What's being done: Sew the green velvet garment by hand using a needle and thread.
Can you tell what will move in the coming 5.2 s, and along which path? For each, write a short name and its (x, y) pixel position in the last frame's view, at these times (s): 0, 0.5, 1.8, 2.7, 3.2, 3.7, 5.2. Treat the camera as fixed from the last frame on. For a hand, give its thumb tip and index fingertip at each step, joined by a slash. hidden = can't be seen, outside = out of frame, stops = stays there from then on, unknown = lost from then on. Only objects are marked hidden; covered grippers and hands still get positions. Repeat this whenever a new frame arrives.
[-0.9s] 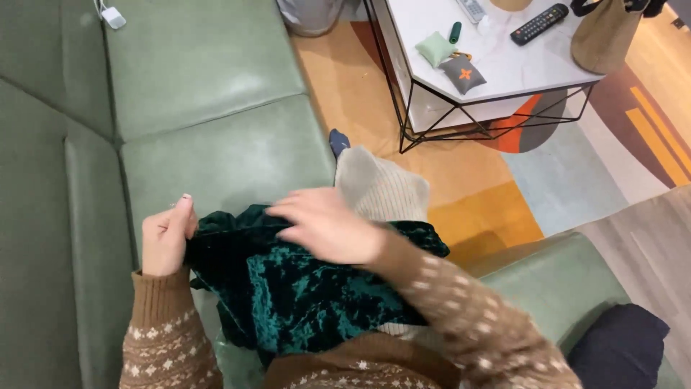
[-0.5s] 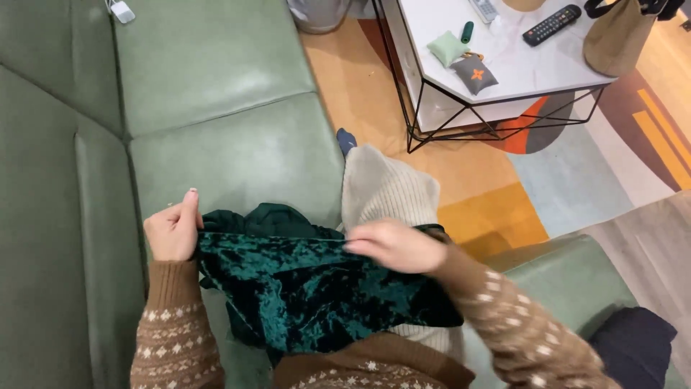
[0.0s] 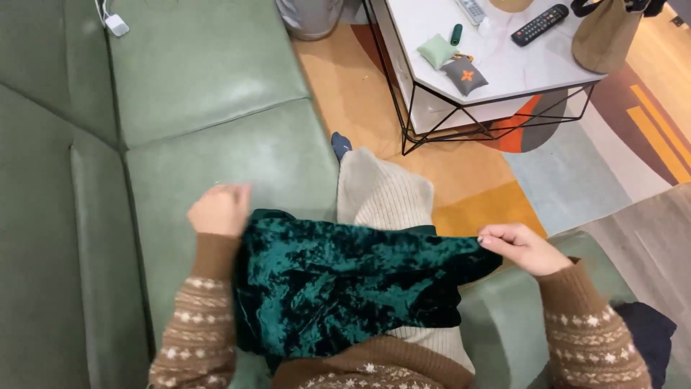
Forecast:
green velvet garment: (340, 281) (344, 283) (314, 275) (318, 275) (315, 270) (318, 270) (331, 258)
left hand: (254, 184)/(248, 201) (349, 221)/(337, 235) (85, 207)/(86, 226) (155, 201)/(148, 217) (138, 209)/(133, 223) (143, 212)/(138, 228) (174, 180)/(172, 196)
right hand: (480, 241)/(492, 254) (455, 245)/(455, 265) (461, 276)/(453, 280) (500, 220)/(494, 227) (444, 215)/(438, 209) (478, 194)/(472, 186) (502, 202)/(500, 209)

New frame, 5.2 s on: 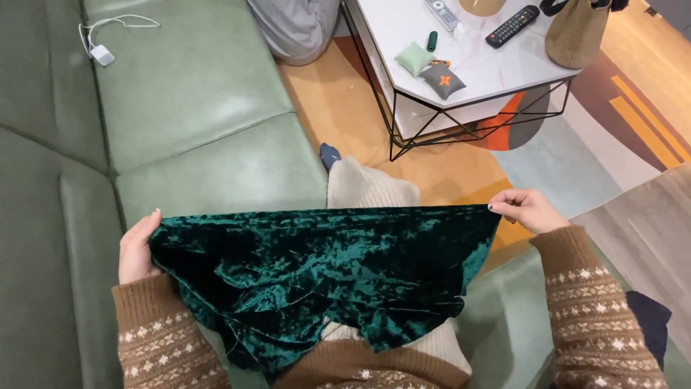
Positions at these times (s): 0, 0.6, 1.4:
green velvet garment: (322, 276) (303, 271) (332, 287)
left hand: (159, 210)/(158, 226) (363, 325)/(356, 306) (322, 315)/(323, 296)
right hand: (489, 206)/(487, 213) (359, 341)/(340, 274) (361, 326)/(349, 313)

